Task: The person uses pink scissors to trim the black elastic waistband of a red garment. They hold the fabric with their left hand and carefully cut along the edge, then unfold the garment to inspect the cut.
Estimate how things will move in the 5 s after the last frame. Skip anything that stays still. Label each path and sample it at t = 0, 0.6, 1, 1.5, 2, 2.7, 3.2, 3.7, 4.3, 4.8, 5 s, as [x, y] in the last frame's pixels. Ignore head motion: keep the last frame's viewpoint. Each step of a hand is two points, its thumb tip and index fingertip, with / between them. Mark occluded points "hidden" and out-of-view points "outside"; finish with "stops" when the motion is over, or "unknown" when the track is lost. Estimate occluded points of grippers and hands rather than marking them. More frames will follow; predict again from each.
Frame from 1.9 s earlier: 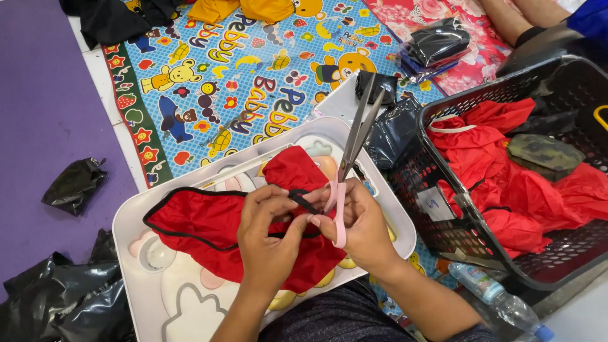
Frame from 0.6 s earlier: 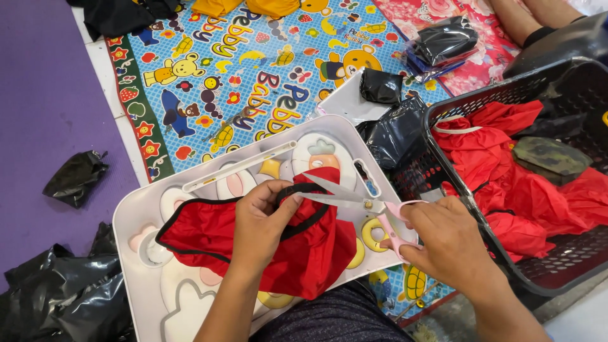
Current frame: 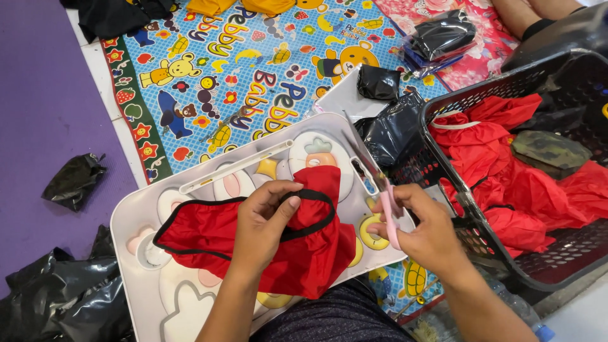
pink-handled scissors: [384, 187] [345, 163] [347, 159] [348, 158] [353, 159] [370, 205] [370, 204] [390, 198] [368, 206] [391, 180] [355, 168]
left hand: [298, 200]/[301, 187] [291, 187]/[296, 195] [326, 208]/[325, 195] [318, 195]/[320, 203] [316, 205]/[316, 195] [301, 199]/[302, 187] [302, 202]/[302, 189] [297, 200]/[298, 188] [297, 204]/[299, 192] [301, 208]/[303, 195] [317, 207]/[319, 200]
right hand: [366, 229]/[378, 204] [329, 207]/[337, 191] [328, 205]/[337, 190] [330, 208]/[339, 191] [338, 204]/[348, 189] [401, 249]/[403, 214] [413, 239]/[406, 217] [402, 249]/[415, 215] [395, 241]/[400, 218] [377, 229]/[387, 208] [332, 220]/[345, 200]

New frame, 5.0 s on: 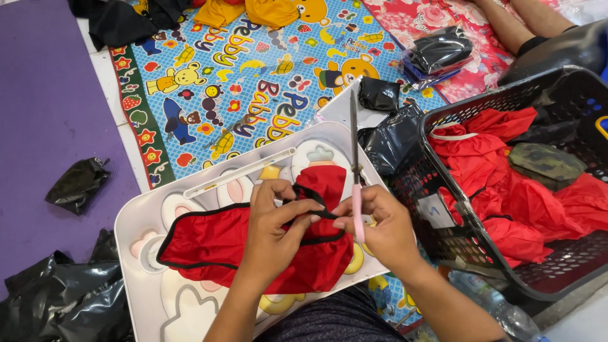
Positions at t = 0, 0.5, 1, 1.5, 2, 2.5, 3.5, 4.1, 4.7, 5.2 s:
pink-handled scissors: [356, 175] [344, 173] [359, 209] [358, 220] [357, 220] [373, 209] [382, 175] [389, 148] [369, 163] [364, 216]
red garment with black elastic trim: [261, 237] [267, 238] [265, 242] [256, 238] [255, 237] [253, 238] [256, 235] [257, 238] [255, 238] [248, 242]
left hand: [318, 212]/[321, 206] [311, 223]/[308, 191] [289, 207]/[288, 196] [291, 206]/[284, 206] [293, 207]/[287, 212] [291, 206]/[284, 207] [303, 216]/[299, 218] [302, 218]/[296, 232] [289, 215]/[283, 211] [279, 214]/[280, 211]
right hand: [333, 225]/[346, 206] [325, 226]/[330, 207] [366, 250]/[377, 225] [387, 264]/[386, 238] [388, 261]/[386, 237] [386, 255]/[397, 234] [357, 222]/[372, 201] [350, 190]/[366, 176] [349, 215]/[363, 196] [387, 268]/[394, 233]

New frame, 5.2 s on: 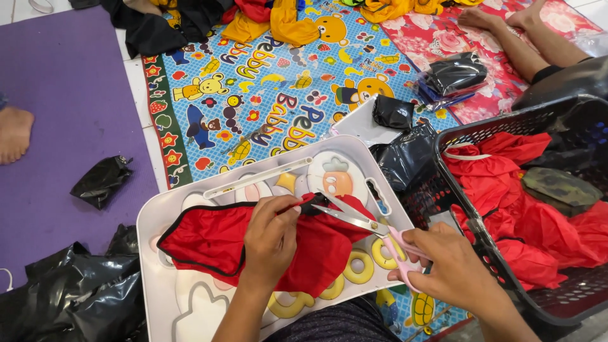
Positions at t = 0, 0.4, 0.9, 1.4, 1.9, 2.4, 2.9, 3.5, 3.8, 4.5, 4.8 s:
pink-handled scissors: [375, 226] [372, 230] [372, 229] [375, 228] [374, 228] [384, 223] [360, 236] [358, 243] [358, 244] stops
red garment with black elastic trim: [266, 241] [267, 242] [264, 242] [261, 243] [261, 243] [262, 243] [263, 243] [261, 240] [261, 240] [266, 258] [266, 259]
left hand: [296, 216]/[298, 213] [300, 213]/[300, 216] [300, 215]/[299, 217] [300, 217]/[299, 219] [298, 217]/[297, 218] [292, 220]/[287, 217] [294, 224]/[283, 226] [286, 222]/[275, 230] [286, 222]/[276, 234] [280, 225]/[275, 220] [283, 225]/[279, 220]
right hand: [397, 278]/[405, 244] [407, 274]/[402, 244] [418, 271]/[405, 243] [419, 267]/[409, 242] [414, 264]/[406, 240] [403, 272]/[405, 239] [392, 278]/[386, 253] [389, 288]/[384, 265] [386, 289]/[385, 266] [396, 286]/[386, 263] [388, 286]/[386, 262]

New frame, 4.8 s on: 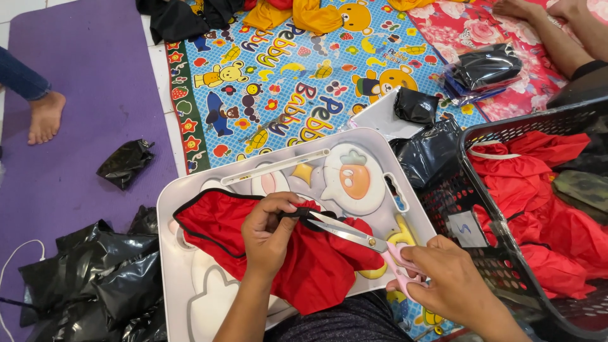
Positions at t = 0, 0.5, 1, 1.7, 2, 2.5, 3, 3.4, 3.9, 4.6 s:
pink-handled scissors: [373, 242] [365, 243] [358, 241] [379, 226] [373, 244] [366, 242] [366, 241] [364, 240] [371, 235] [370, 240]
right hand: [402, 284]/[401, 259] [394, 284]/[389, 263] [372, 280]/[378, 258] [388, 273]/[397, 249] [392, 291]/[395, 258] [395, 281]/[390, 260] [393, 278]/[388, 263] [391, 277]/[384, 257] [385, 273]/[389, 250] [397, 279]/[393, 258]

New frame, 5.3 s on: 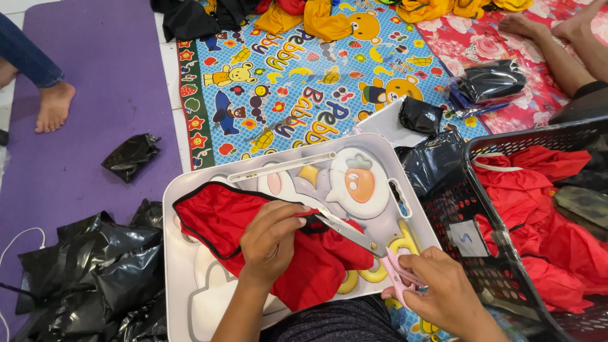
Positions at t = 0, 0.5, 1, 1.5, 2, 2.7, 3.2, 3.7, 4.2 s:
pink-handled scissors: [375, 247] [374, 251] [375, 245] [390, 237] [381, 240] [378, 231] [374, 233] [377, 231] [373, 234]
left hand: [301, 220]/[301, 222] [304, 221]/[302, 224] [304, 222]/[303, 226] [297, 222]/[296, 225] [298, 219]/[292, 209] [294, 213]/[299, 206] [308, 231]/[304, 208] [293, 217]/[300, 196] [296, 219]/[301, 201]
right hand: [404, 291]/[399, 268] [405, 293]/[399, 268] [401, 284]/[405, 261] [403, 284]/[411, 251] [401, 282]/[404, 255] [402, 255]/[410, 241] [403, 267]/[406, 241] [398, 263]/[408, 243] [397, 266]/[406, 245]

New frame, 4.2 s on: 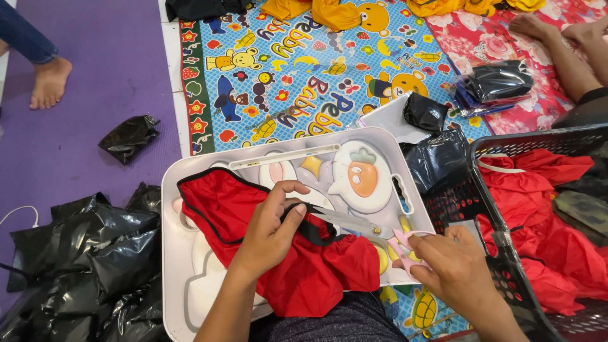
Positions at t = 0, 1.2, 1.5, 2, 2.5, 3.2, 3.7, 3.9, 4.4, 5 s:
pink-handled scissors: [377, 231] [379, 229] [397, 219] [375, 232] [374, 232] [382, 233] stops
red garment with black elastic trim: [279, 245] [275, 246] [274, 247] [275, 232] stops
right hand: [400, 264]/[410, 244] [414, 246]/[415, 235] [421, 259]/[422, 240] [385, 278]/[400, 254] [387, 274]/[401, 255] [400, 280]/[405, 256] [392, 273]/[404, 256] [396, 265]/[409, 250] [396, 263]/[410, 249] [410, 260]/[414, 246]

